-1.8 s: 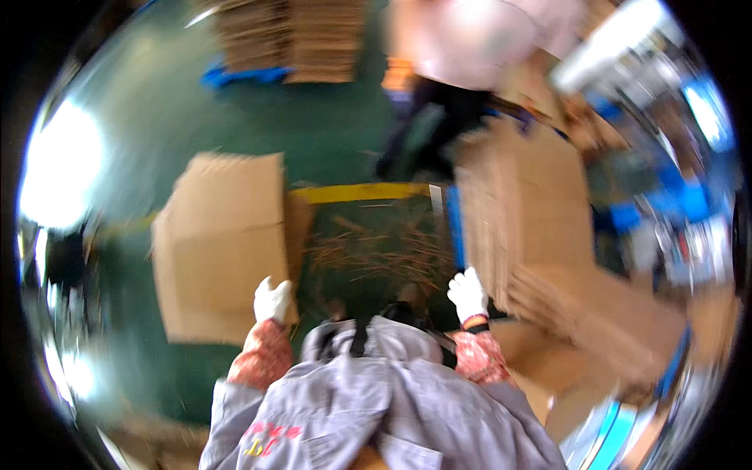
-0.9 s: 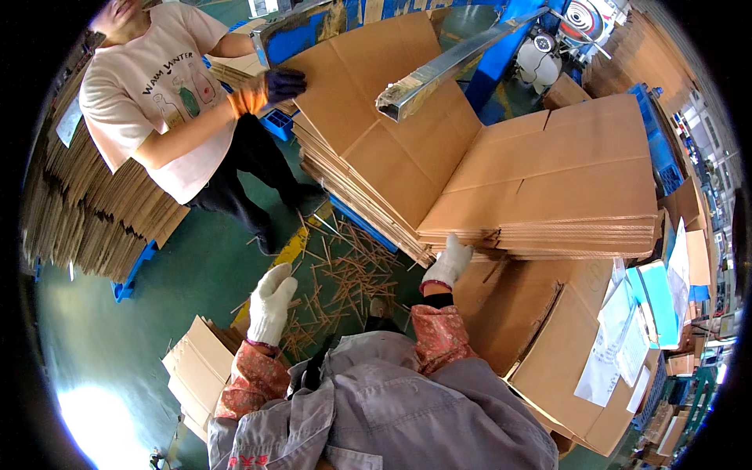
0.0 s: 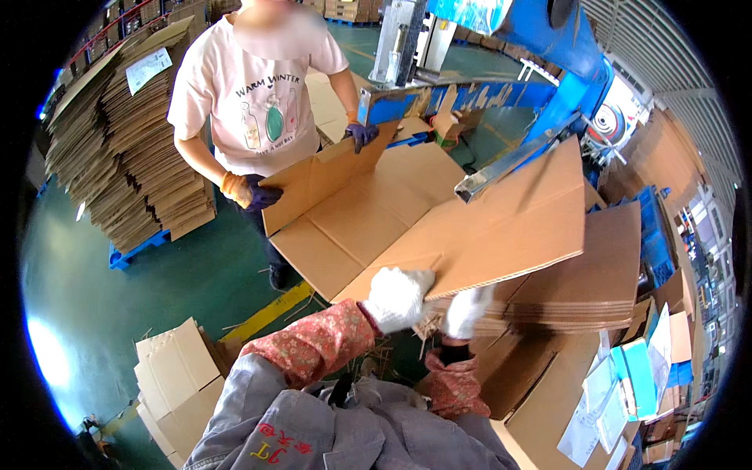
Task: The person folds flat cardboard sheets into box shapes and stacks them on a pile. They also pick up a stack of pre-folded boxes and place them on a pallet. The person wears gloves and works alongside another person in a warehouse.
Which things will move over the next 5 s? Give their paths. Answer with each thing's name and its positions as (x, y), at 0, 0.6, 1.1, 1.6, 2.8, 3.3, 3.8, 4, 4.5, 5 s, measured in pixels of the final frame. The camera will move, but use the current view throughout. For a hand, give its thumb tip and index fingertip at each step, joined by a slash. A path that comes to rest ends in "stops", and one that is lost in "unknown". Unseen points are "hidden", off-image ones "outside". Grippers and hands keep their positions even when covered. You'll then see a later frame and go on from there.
brown cardboard box blank: (411, 223) (402, 174) (400, 214) (360, 218) (293, 228) (368, 199) (285, 245) (210, 321) (186, 413) (186, 413)
left hand: (432, 298)/(428, 277) (421, 241)/(429, 225) (262, 243)/(303, 235) (273, 346)/(285, 352) (248, 385)/(247, 389) (264, 420)/(234, 370) (269, 430)/(261, 412) (159, 454)/(149, 448) (252, 443)/(244, 441) (264, 368)/(261, 360)
right hand: (483, 275)/(485, 259) (472, 181)/(481, 152) (555, 170)/(549, 159) (454, 256)/(459, 259) (398, 330)/(400, 331) (449, 289)/(457, 282) (510, 163)/(488, 152) (395, 245)/(372, 234) (334, 386)/(335, 380) (458, 336)/(456, 337)

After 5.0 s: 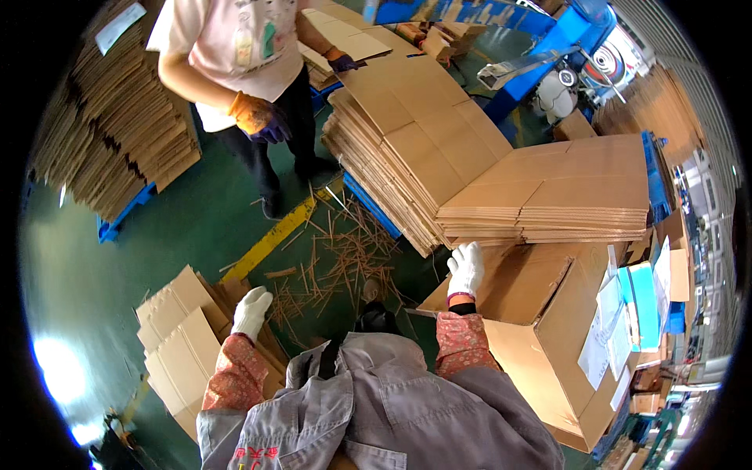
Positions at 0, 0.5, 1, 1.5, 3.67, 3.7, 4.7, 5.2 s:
brown cardboard box blank: (476, 170) (488, 157) (434, 143) (429, 113) (382, 104) (388, 101) (396, 95) (337, 89)
left hand: (268, 296)/(263, 289) (305, 226)/(303, 219) (407, 227)/(401, 187) (460, 196)/(469, 163) (262, 283)/(270, 290) (262, 281)/(273, 289) (256, 307)/(250, 295) (327, 322)/(316, 297)
right hand: (469, 242)/(466, 244) (487, 213)/(483, 222) (421, 221)/(421, 224) (505, 176)/(499, 168) (435, 179)/(434, 176) (434, 178)/(433, 175) (461, 176)/(456, 173) (531, 89)/(511, 77)

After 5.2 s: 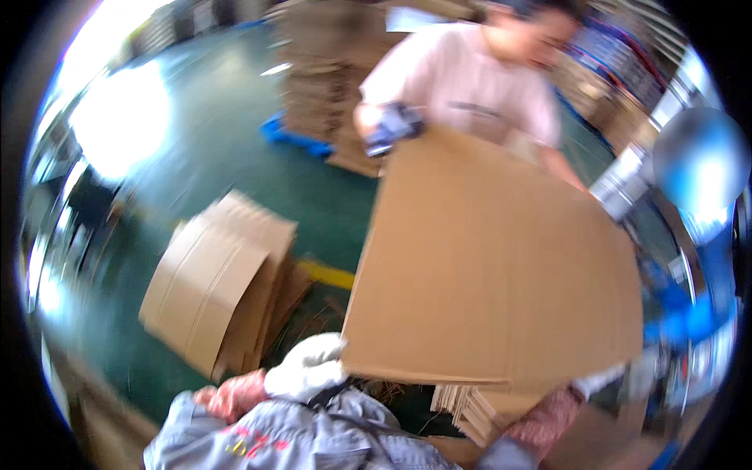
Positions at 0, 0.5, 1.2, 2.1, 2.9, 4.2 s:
brown cardboard box blank: (493, 264) (203, 281) (236, 275) stops
brown cardboard box blank: (590, 435) (590, 435) (590, 435) (539, 364) (562, 324) (550, 291)
left hand: (339, 371)/(350, 352) (183, 297)/(166, 293) (308, 308)/(312, 305) (451, 399)/(475, 366) (543, 406)/(550, 391) (333, 269)/(360, 282)
right hand: (622, 359)/(617, 339) (323, 352)/(329, 348) (483, 431)/(486, 429) (462, 387)/(471, 388) (610, 400)/(625, 387) (674, 385)/(671, 377)

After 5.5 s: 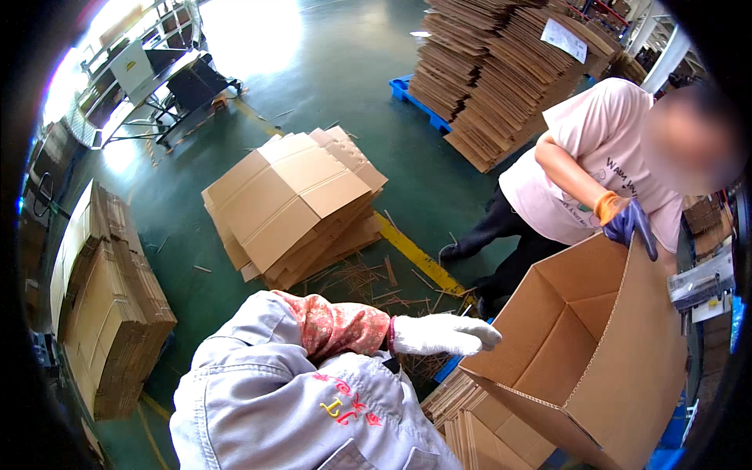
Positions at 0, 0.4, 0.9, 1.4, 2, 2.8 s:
brown cardboard box blank: (593, 352) (591, 317) (543, 270) (299, 180) (317, 189) (317, 189)
brown cardboard box blank: outside outside outside outside outside (545, 409)
left hand: (477, 347)/(497, 336) (431, 306)/(463, 305) (361, 277)/(372, 271) (246, 199)/(231, 182) (322, 242)/(321, 236) (456, 336)/(467, 325)
right hand: outside outside/(618, 462) (594, 440)/(600, 417) (337, 309)/(344, 303) (411, 395)/(407, 397) (474, 437)/(473, 446)

